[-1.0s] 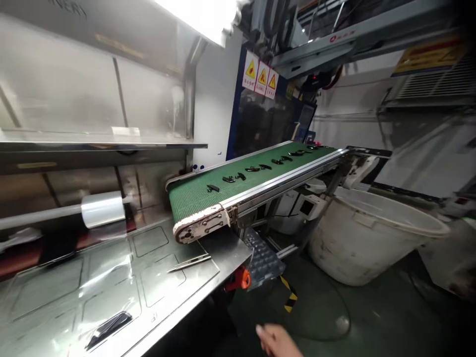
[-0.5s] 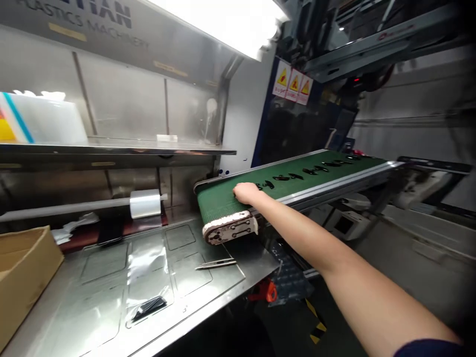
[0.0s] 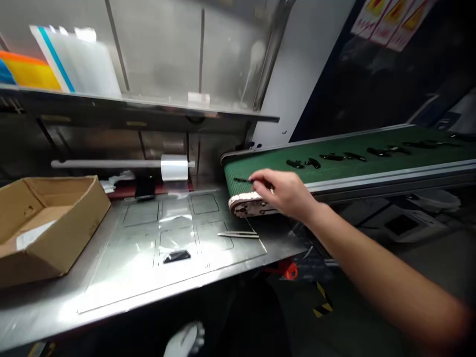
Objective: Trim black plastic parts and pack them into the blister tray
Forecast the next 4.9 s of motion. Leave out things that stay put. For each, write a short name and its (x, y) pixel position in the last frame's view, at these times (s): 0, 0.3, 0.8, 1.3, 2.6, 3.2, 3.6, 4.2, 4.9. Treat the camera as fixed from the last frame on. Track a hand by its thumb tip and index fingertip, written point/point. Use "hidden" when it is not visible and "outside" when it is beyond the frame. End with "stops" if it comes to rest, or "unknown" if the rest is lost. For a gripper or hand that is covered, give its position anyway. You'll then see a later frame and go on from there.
black plastic part: (242, 180) (201, 352) outside outside outside outside outside outside hidden
black plastic sprue: hidden (212, 350) (224, 354) (225, 350) (235, 352) outside outside outside hidden
left hand: (206, 318)/(205, 314) (181, 335)/(208, 334) (198, 349)/(216, 338) (199, 351)/(215, 334) outside/(228, 345) outside/(216, 345) outside/(211, 342) outside unknown
right hand: (252, 189)/(247, 186) (225, 356)/(211, 354) outside/(220, 348) outside/(224, 335) outside/(233, 343) outside outside outside unknown

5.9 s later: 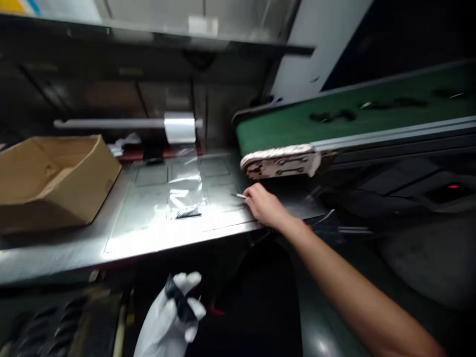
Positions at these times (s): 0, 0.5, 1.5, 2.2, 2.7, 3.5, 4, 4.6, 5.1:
black plastic part: hidden (190, 310) (197, 319) (200, 317) (206, 317) (198, 311) (196, 308) (197, 302) (197, 299)
utility knife: (249, 198) (202, 302) (211, 319) (211, 293) (212, 290) (214, 295) (209, 306) (214, 309) (215, 307)
right hand: (248, 201)/(244, 199) (208, 304)/(200, 308) (215, 322)/(203, 321) (222, 292)/(204, 282) (220, 289)/(207, 280) (221, 296)/(216, 298) (223, 304)/(212, 304) (229, 305)/(225, 308) (230, 304)/(231, 311)

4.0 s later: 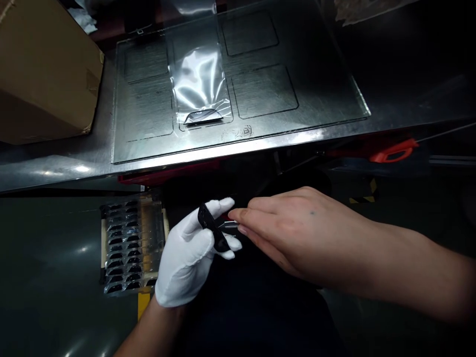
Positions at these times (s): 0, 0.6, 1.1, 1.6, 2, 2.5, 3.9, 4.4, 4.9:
black plastic part: (213, 229) (217, 222) (217, 219) (206, 211) (205, 212) (204, 212) (228, 200) (232, 203) (228, 202)
utility knife: (232, 225) (238, 227) (239, 225) (236, 219) (231, 219) (233, 223) (326, 90) stops
orange air blow gun: (392, 151) (392, 151) (392, 151) (392, 151) (392, 151) (392, 151) hidden (294, 213) (326, 221)
left hand: (213, 229)/(219, 204) (215, 220)/(217, 201) (211, 214)/(213, 197) (200, 208)/(203, 189) (202, 212)/(203, 191) (200, 212)/(200, 191) (231, 196)/(229, 193) (232, 194)/(234, 195) (233, 198)/(233, 197)
right hand: (250, 228)/(235, 225) (259, 229)/(252, 230) (260, 228)/(260, 233) (255, 222)/(248, 223) (253, 221)/(247, 222) (253, 226)/(252, 230) unknown

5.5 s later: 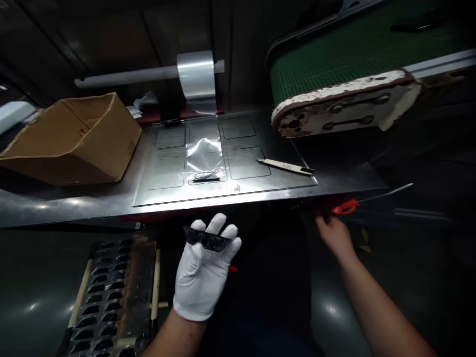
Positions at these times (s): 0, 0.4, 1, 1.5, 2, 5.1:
black plastic part: (207, 239) (189, 235) (202, 162) stops
utility knife: (286, 167) (286, 167) (286, 166) (285, 166) (199, 164) hidden
left hand: (198, 242)/(199, 225) (191, 239)/(186, 223) (180, 205)/(193, 197) (161, 169)/(165, 167) (190, 170)/(193, 165) unknown
right hand: (312, 211)/(316, 220) (207, 246)/(204, 242) (208, 160)/(216, 162) (284, 169)/(286, 165) (205, 161)/(203, 162) unknown

